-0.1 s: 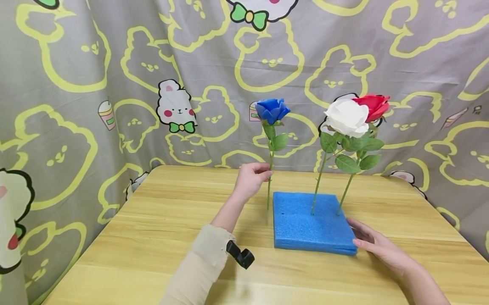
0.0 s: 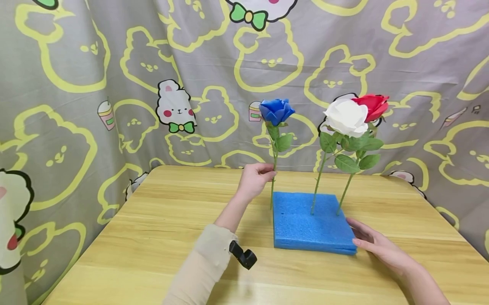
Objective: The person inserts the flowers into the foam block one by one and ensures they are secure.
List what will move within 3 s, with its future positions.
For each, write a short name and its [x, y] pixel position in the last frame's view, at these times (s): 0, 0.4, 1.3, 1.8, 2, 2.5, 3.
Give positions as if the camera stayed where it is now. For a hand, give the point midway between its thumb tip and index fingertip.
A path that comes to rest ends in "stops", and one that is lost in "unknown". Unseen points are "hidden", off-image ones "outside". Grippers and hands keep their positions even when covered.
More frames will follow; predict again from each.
blue artificial rose: [275, 146] [284, 148] [286, 157] [286, 158] [287, 159] [292, 164] [290, 164]
left hand: [277, 171] [286, 174] [288, 182] [288, 185] [289, 185] [290, 192] [290, 193]

